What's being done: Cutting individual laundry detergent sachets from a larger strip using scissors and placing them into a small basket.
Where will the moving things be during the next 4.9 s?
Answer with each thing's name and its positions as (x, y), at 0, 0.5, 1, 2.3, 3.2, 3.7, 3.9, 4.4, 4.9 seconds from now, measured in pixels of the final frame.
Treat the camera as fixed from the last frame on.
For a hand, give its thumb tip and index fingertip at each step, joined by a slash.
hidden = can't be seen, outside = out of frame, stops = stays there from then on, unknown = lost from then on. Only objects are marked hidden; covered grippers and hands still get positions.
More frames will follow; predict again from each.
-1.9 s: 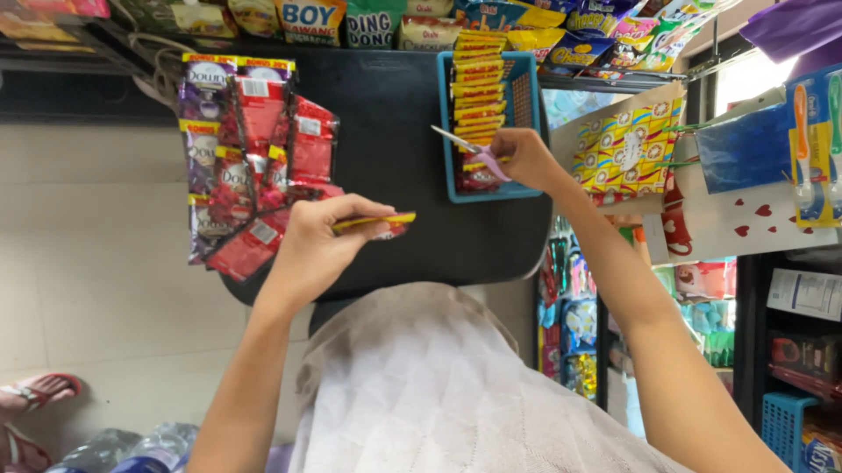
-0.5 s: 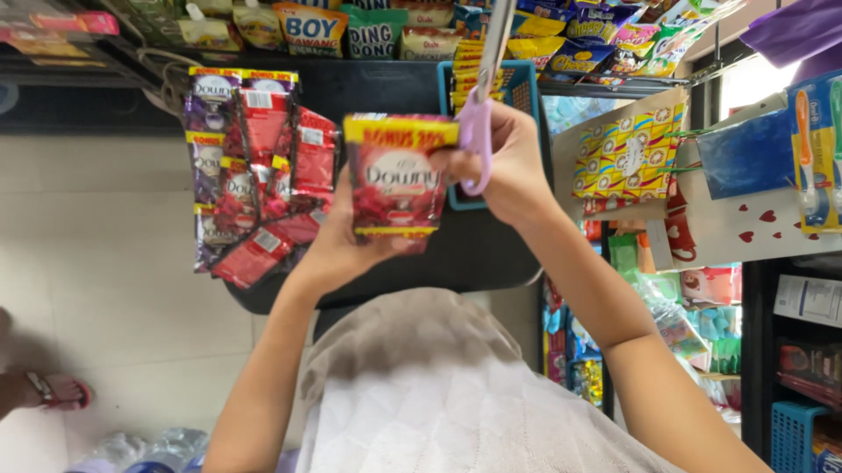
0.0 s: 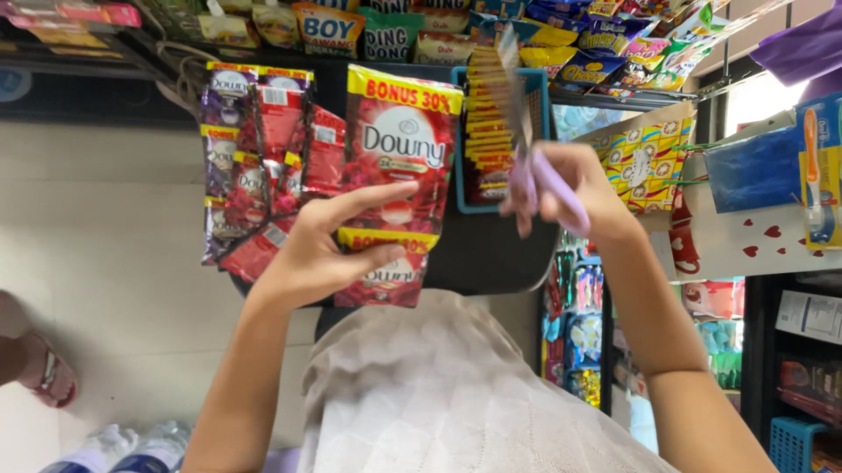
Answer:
lilac-handled scissors: (526, 151) (529, 248) (497, 252) (494, 265) (486, 271) (482, 275) (480, 275) (475, 274) (488, 177)
red Downy sachet: (401, 147) (380, 130) (415, 148) (429, 185) (439, 207) (446, 213) (448, 220) (468, 231) (464, 262)
red Downy sachet: (385, 268) (377, 265) (394, 278) (401, 292) (421, 293) (422, 297) (423, 299) (440, 300) (458, 308)
left hand: (400, 257)/(410, 187) (393, 249)/(391, 161) (411, 266)/(424, 178) (420, 281)/(447, 200) (438, 287)/(460, 216) (443, 294)/(467, 222) (441, 293)/(464, 224) (455, 297)/(484, 232) (444, 309)/(481, 302)
right hand: (549, 191)/(540, 181) (572, 296)/(549, 270) (538, 302)/(539, 273) (532, 312)/(541, 279) (522, 314)/(530, 287) (512, 313)/(513, 287) (506, 313)/(515, 285) (498, 307)/(472, 251) (480, 232)/(474, 217)

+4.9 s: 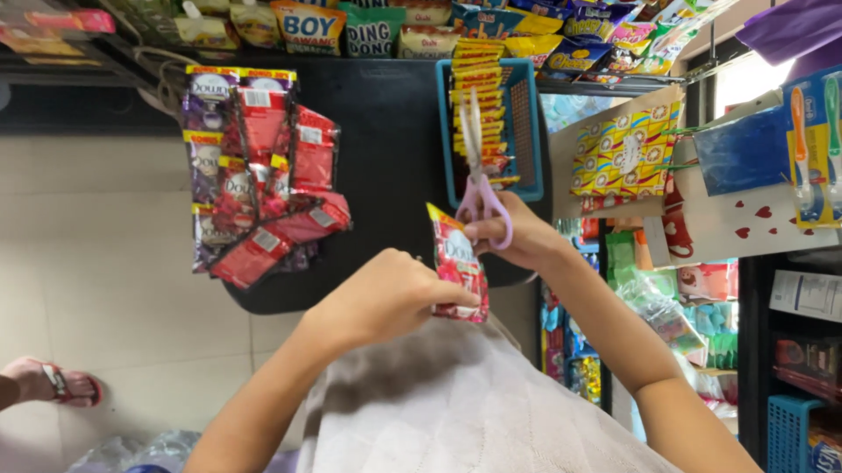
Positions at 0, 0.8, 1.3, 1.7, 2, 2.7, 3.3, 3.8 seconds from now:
lilac-handled scissors: (478, 173) (501, 154) (529, 141) (554, 140) (547, 143) (528, 154) (509, 135) (508, 134)
red Downy sachet: (457, 260) (492, 170) (494, 161) hidden hidden hidden hidden hidden
red Downy sachet: (450, 307) (436, 188) (501, 173) (522, 157) (528, 151) (505, 145) stops
left hand: (438, 308)/(474, 299) (434, 190)/(439, 182) (496, 170)/(496, 164) (516, 160)/(519, 152) (517, 165)/(515, 141) (465, 111)/(456, 89) (479, 105)/(474, 95) (466, 92)/(453, 82)
right hand: (472, 229)/(466, 214) (506, 160)/(521, 160) (511, 157)/(524, 150) (533, 153)/(546, 148) (526, 158)/(540, 150) (502, 189)/(532, 151) (490, 147)/(520, 144) (479, 157)/(517, 146)

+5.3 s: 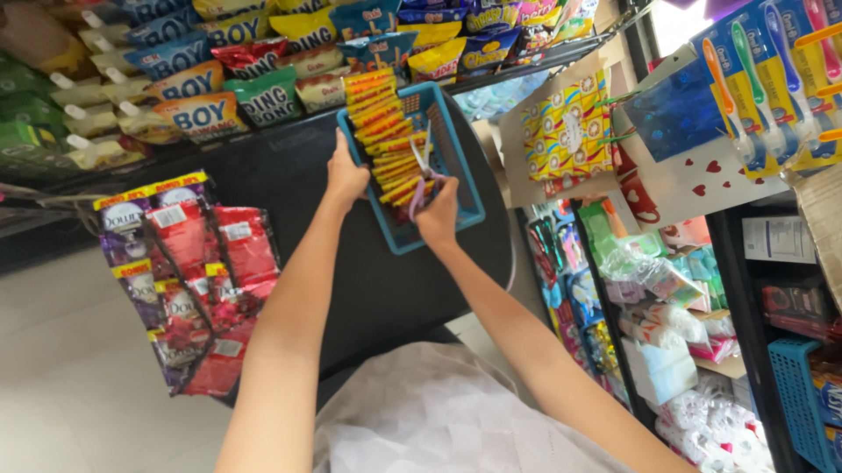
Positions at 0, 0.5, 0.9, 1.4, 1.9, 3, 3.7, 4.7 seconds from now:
lilac-handled scissors: (426, 172) (424, 169) (452, 171) (466, 143) (471, 141) (336, 219) stops
left hand: (364, 167)/(338, 123) (366, 159)/(352, 122) (360, 100)/(353, 81) (377, 139)/(377, 126) (374, 160)/(346, 143) (370, 175)/(355, 157) (350, 106)/(342, 96) (347, 143)/(337, 125)
right hand: (416, 182)/(435, 181) (406, 199)/(440, 177) (420, 205)/(455, 186) (449, 156)/(451, 153) (450, 152)/(456, 145) (446, 146)/(429, 136) (424, 99)/(404, 107) (439, 121)/(412, 117)

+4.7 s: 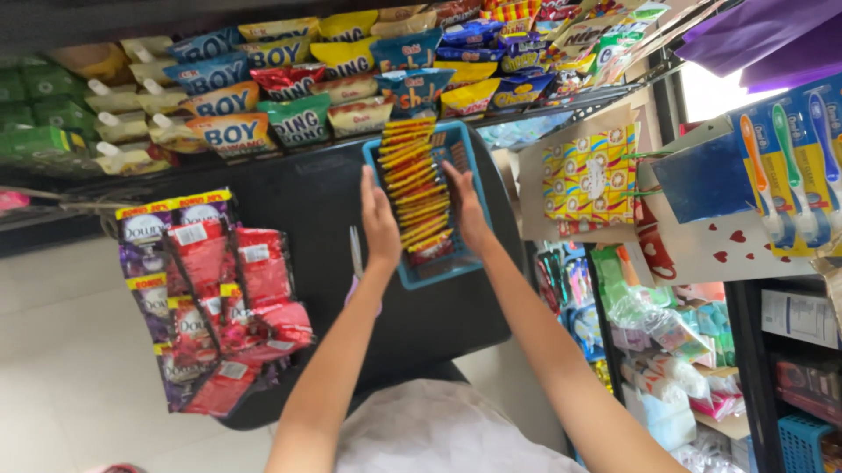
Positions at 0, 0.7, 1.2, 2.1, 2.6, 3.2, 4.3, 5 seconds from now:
row of red and yellow sachets: (417, 188) (416, 185) (419, 189) (412, 201) (416, 197) (410, 196) (416, 224) (414, 231)
left hand: (375, 187)/(366, 166) (400, 195)/(376, 170) (390, 250)/(380, 214) (416, 263)/(382, 219) (387, 224)/(373, 201) (372, 206)/(369, 187) (432, 278)/(385, 223) (417, 267)/(373, 219)
right hand: (469, 172)/(441, 162) (454, 181)/(429, 164) (456, 231)/(452, 220) (413, 262)/(429, 214) (465, 190)/(454, 175) (463, 150)/(439, 134) (441, 264)/(450, 226) (434, 264)/(443, 232)

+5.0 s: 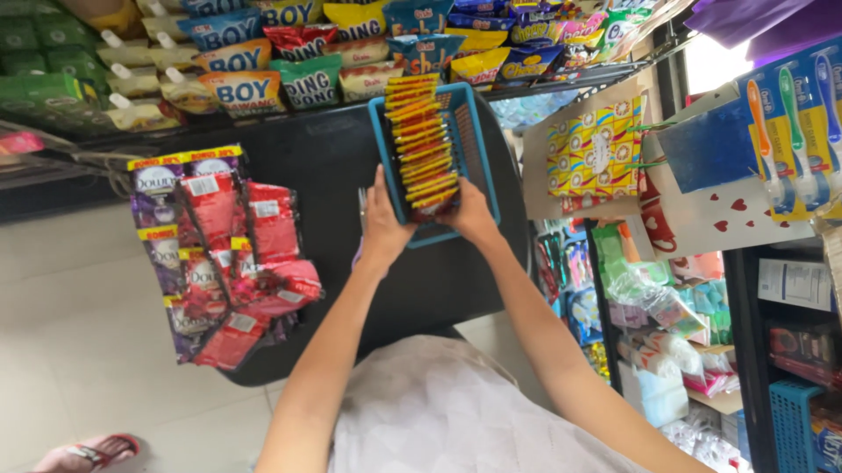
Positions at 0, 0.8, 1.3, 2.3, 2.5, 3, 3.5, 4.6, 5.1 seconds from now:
lilac-handled scissors: (362, 234) (376, 243) (392, 240) (339, 236) (357, 213) (348, 342) (334, 409) stops
row of red and yellow sachets: (422, 146) (344, 195) stops
strip of red Downy sachets: (233, 339) (237, 294) (259, 321) (271, 323) (271, 323) (214, 335) (234, 375) (252, 395) (259, 403)
red Downy sachet: (287, 293) (297, 269) (306, 271) (272, 260) (264, 242) (204, 283) (227, 327) (245, 363) (251, 372)
left hand: (419, 218)/(378, 166) (211, 297)/(175, 275) (234, 332)/(223, 333) (230, 350)/(228, 311) (219, 341)/(232, 319) (140, 328)/(140, 303) (172, 441)/(164, 375) outside/(189, 410) outside/(200, 420)
right hand: (436, 218)/(446, 186) (374, 280)/(378, 273) (383, 269)/(392, 270) (225, 317)/(247, 278) (276, 285)/(299, 263) (339, 402)/(355, 380) outside/(362, 443) outside/(378, 443) outside/(371, 450)

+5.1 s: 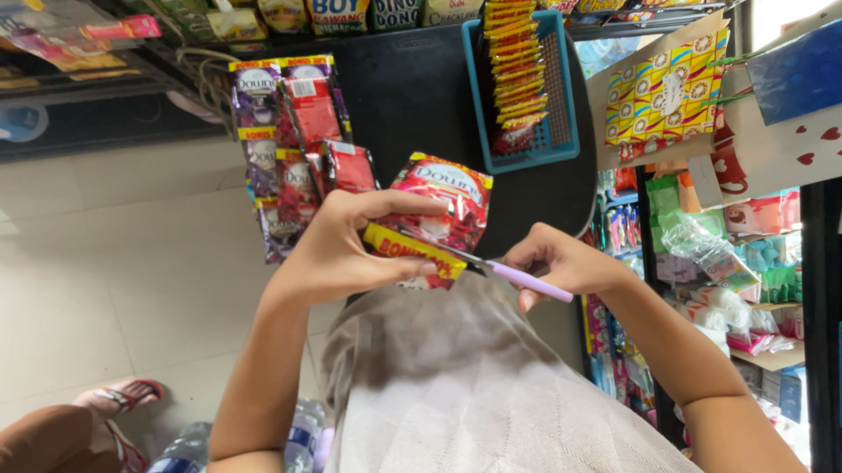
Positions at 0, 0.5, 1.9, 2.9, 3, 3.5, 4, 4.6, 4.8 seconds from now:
lilac-handled scissors: (489, 265) (487, 267) (490, 256) (560, 98) (537, 116) (510, 126) (491, 132) (486, 103) (446, 153)
strip of red Downy sachets: (413, 259) (421, 266) (433, 264) (417, 228) (402, 227) (387, 228) (389, 227) (388, 218) (403, 213)
red Downy sachet: (441, 202) (447, 211) (455, 223) (524, 139) (522, 140) (530, 141) (517, 146) (518, 140) (531, 132)
left hand: (424, 271)/(439, 208) (434, 279)/(451, 221) (450, 273)/(464, 219) (436, 218)/(416, 154) (413, 213)/(402, 172) (392, 215)/(385, 191) (392, 214)/(383, 189) (392, 201)/(383, 175) (410, 192)/(403, 168)
right hand: (517, 310)/(532, 296) (517, 313)/(536, 291) (517, 302)/(501, 268) (557, 126)/(568, 108) (554, 123)/(558, 110) (541, 120)/(536, 107) (515, 129)/(511, 115) (500, 117)/(505, 104) (445, 200)/(444, 159)

